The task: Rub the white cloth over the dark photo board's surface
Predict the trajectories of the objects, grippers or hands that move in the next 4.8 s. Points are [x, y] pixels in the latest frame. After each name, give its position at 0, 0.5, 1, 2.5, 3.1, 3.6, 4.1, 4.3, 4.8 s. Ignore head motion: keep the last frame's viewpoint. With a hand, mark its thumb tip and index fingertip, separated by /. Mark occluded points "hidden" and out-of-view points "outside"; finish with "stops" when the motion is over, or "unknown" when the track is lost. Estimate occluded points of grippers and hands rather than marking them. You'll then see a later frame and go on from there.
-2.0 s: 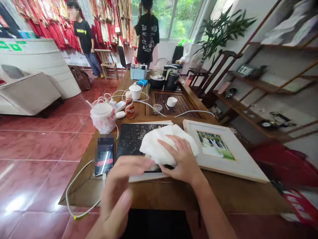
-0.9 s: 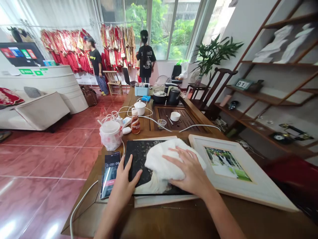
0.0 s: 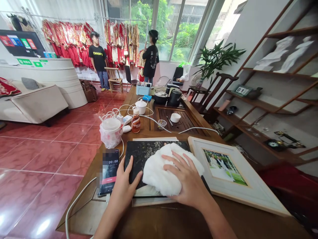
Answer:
white cloth: [170, 168] [173, 170] [174, 169] [182, 162] [175, 168] [174, 169] [172, 171] [181, 161] [178, 161]
left hand: [138, 171]/[132, 156] [139, 172]/[133, 156] [139, 172]/[133, 156] [144, 177]/[146, 163] [143, 178]/[146, 163] [143, 179]/[146, 163] [141, 181]/[145, 163] [143, 177]/[146, 163] [144, 177]/[146, 164]
right hand: [167, 192]/[163, 172] [170, 194]/[160, 168] [169, 191]/[160, 168] [176, 182]/[170, 161] [170, 190]/[162, 167] [170, 191]/[161, 167] [170, 196]/[160, 170] [174, 178]/[169, 158] [171, 180]/[166, 160]

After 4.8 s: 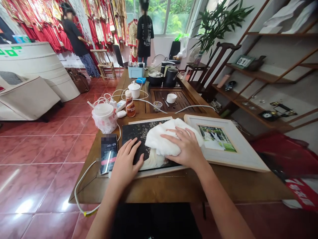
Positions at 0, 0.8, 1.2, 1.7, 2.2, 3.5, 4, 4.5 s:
white cloth: [172, 137] [167, 146] [170, 144] [171, 147] [168, 146] [174, 139] stops
right hand: [166, 154]/[161, 137] [162, 166]/[156, 146] [166, 163]/[160, 144] [165, 167]/[160, 147] [163, 167]/[157, 147] [168, 157]/[163, 138] stops

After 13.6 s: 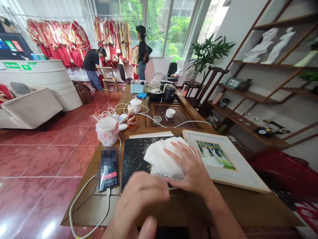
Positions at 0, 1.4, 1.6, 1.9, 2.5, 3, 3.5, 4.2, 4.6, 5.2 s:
white cloth: [168, 157] [175, 151] [171, 156] [179, 155] [176, 156] [173, 152] [170, 158] [171, 158] [170, 160] [171, 158]
left hand: [154, 202]/[158, 187] [144, 173]/[140, 154] unknown
right hand: [168, 176]/[165, 151] [171, 164]/[168, 148] [169, 173]/[164, 155] [177, 169]/[172, 152] [171, 172]/[166, 154] [170, 165]/[166, 148] [167, 175]/[161, 156] [168, 175]/[162, 156] [166, 179]/[160, 158] [169, 175]/[163, 154]

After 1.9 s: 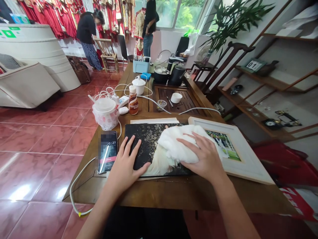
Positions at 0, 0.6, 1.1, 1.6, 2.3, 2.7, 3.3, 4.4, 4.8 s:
white cloth: [186, 144] [182, 145] [180, 140] [175, 147] [177, 147] [175, 150] [177, 147] [182, 146] [179, 148]
left hand: [146, 162]/[142, 141] [149, 173]/[141, 145] unknown
right hand: [181, 158]/[179, 140] [175, 161]/[172, 142] [174, 154]/[171, 136] [170, 164]/[166, 145] [171, 164]/[167, 144] [169, 168]/[165, 146] [172, 164]/[168, 143] [180, 166]/[170, 148] [174, 165]/[167, 148]

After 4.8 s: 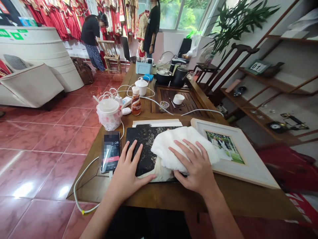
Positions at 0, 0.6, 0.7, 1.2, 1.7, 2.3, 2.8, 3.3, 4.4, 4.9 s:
white cloth: [182, 149] [175, 150] [176, 149] [184, 149] [174, 150] [185, 150] [184, 150] [175, 157] [180, 155] [171, 161]
right hand: [177, 166]/[170, 149] [169, 171]/[161, 154] [170, 169]/[164, 153] [175, 166]/[171, 151] [165, 169]/[161, 154] [174, 167]/[172, 152] [176, 167]/[173, 151] [167, 178]/[162, 162] [172, 176]/[169, 160] [161, 186]/[158, 167]

